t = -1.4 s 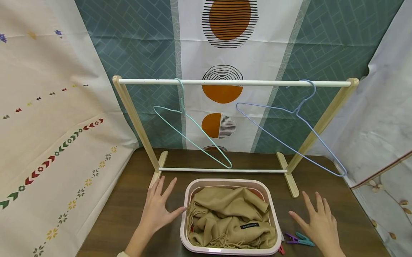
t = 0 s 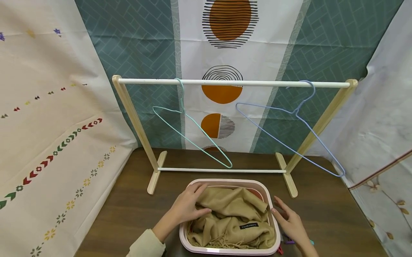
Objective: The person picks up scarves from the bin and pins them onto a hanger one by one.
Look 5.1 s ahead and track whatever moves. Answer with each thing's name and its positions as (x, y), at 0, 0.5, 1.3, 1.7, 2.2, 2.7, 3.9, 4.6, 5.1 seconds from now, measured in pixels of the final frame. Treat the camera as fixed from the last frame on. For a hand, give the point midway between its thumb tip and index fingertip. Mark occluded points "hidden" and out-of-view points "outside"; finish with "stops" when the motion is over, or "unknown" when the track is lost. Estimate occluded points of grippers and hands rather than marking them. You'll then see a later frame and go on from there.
tan fringed scarf: (230, 218) (230, 218) (231, 216) (230, 216) (230, 216) (230, 215) (231, 215) (230, 209) (230, 211)
left hand: (208, 197) (212, 200) (212, 191) (214, 190) (203, 192) (204, 186) (201, 192) (194, 173) (192, 185)

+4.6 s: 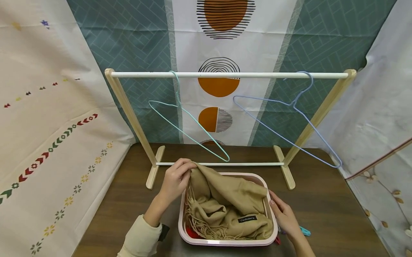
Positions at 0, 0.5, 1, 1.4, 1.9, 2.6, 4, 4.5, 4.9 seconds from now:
tan fringed scarf: (227, 203) (227, 205) (227, 204) (227, 204) (227, 204) (227, 204) (205, 191) (197, 180) (198, 182)
left hand: (191, 168) (190, 180) (210, 213) (208, 218) (203, 203) (202, 213) (173, 162) (165, 142) (168, 150)

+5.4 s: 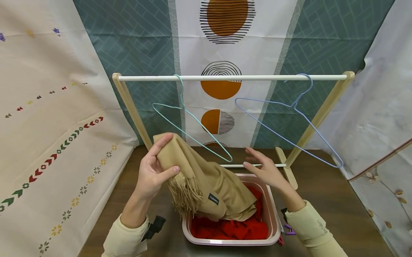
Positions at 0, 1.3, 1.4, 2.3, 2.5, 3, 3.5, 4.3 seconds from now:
tan fringed scarf: (202, 183) (202, 186) (202, 186) (204, 184) (206, 182) (208, 178) (210, 168) (207, 143)
mint green wire hanger: (190, 124) (188, 125) (188, 126) (194, 119) (198, 120) (208, 123) (207, 130) (211, 134)
left hand: (174, 152) (174, 156) (174, 155) (177, 151) (182, 146) (191, 132) (197, 114) (213, 83)
right hand: (244, 156) (209, 145) (209, 144) (231, 142) (236, 146) (247, 155) (250, 164) (254, 173)

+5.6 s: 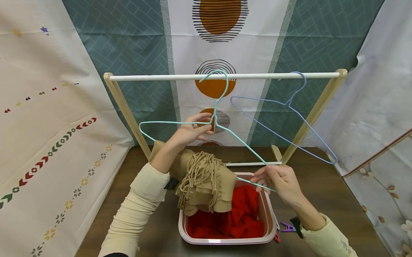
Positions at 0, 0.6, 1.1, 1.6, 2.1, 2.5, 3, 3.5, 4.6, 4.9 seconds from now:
tan fringed scarf: (200, 177) (200, 178) (198, 176) (197, 171) (198, 173) (197, 177) (196, 166) (197, 179) (192, 175) (191, 175)
mint green wire hanger: (210, 139) (212, 136) (213, 136) (214, 133) (209, 137) (206, 140) (201, 140) stops
left hand: (210, 120) (193, 135) (187, 160) (201, 179) (196, 172) (191, 162) (189, 132) (207, 128) (219, 179) (223, 182)

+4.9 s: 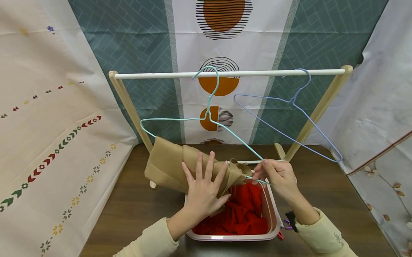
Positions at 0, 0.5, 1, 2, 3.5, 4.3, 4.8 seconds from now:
tan fringed scarf: (195, 172) (195, 170) (201, 169) (201, 169) (199, 180) (199, 174) (200, 175)
mint green wire hanger: (206, 134) (206, 133) (206, 128) (209, 124) (199, 133) (209, 128) (210, 130)
left hand: (227, 179) (215, 165) (193, 136) (230, 173) (229, 153) (161, 140) (160, 139)
right hand: (257, 167) (255, 166) (254, 166) (258, 162) (252, 168) (266, 164) (271, 165)

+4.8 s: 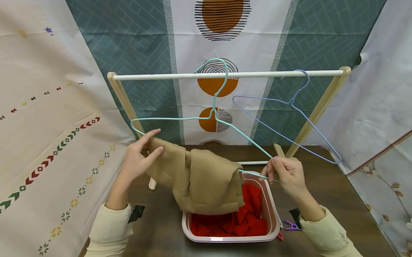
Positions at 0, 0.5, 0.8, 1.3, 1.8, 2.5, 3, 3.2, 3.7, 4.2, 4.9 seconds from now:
tan fringed scarf: (199, 176) (199, 178) (202, 182) (206, 182) (202, 177) (210, 170) (212, 157) (215, 154) (222, 157) (220, 159) (217, 171)
mint green wire hanger: (209, 131) (217, 139) (218, 139) (217, 140) (223, 139) (227, 123) (230, 107) (231, 104) (234, 95) (229, 104) (221, 119)
left hand: (158, 140) (160, 145) (167, 149) (163, 148) (144, 141) (149, 138) (153, 154) (163, 161) (171, 180) (169, 176) (150, 145)
right hand: (270, 167) (258, 168) (249, 178) (255, 175) (269, 174) (282, 150) (284, 133) (284, 129) (288, 118) (285, 127) (276, 150)

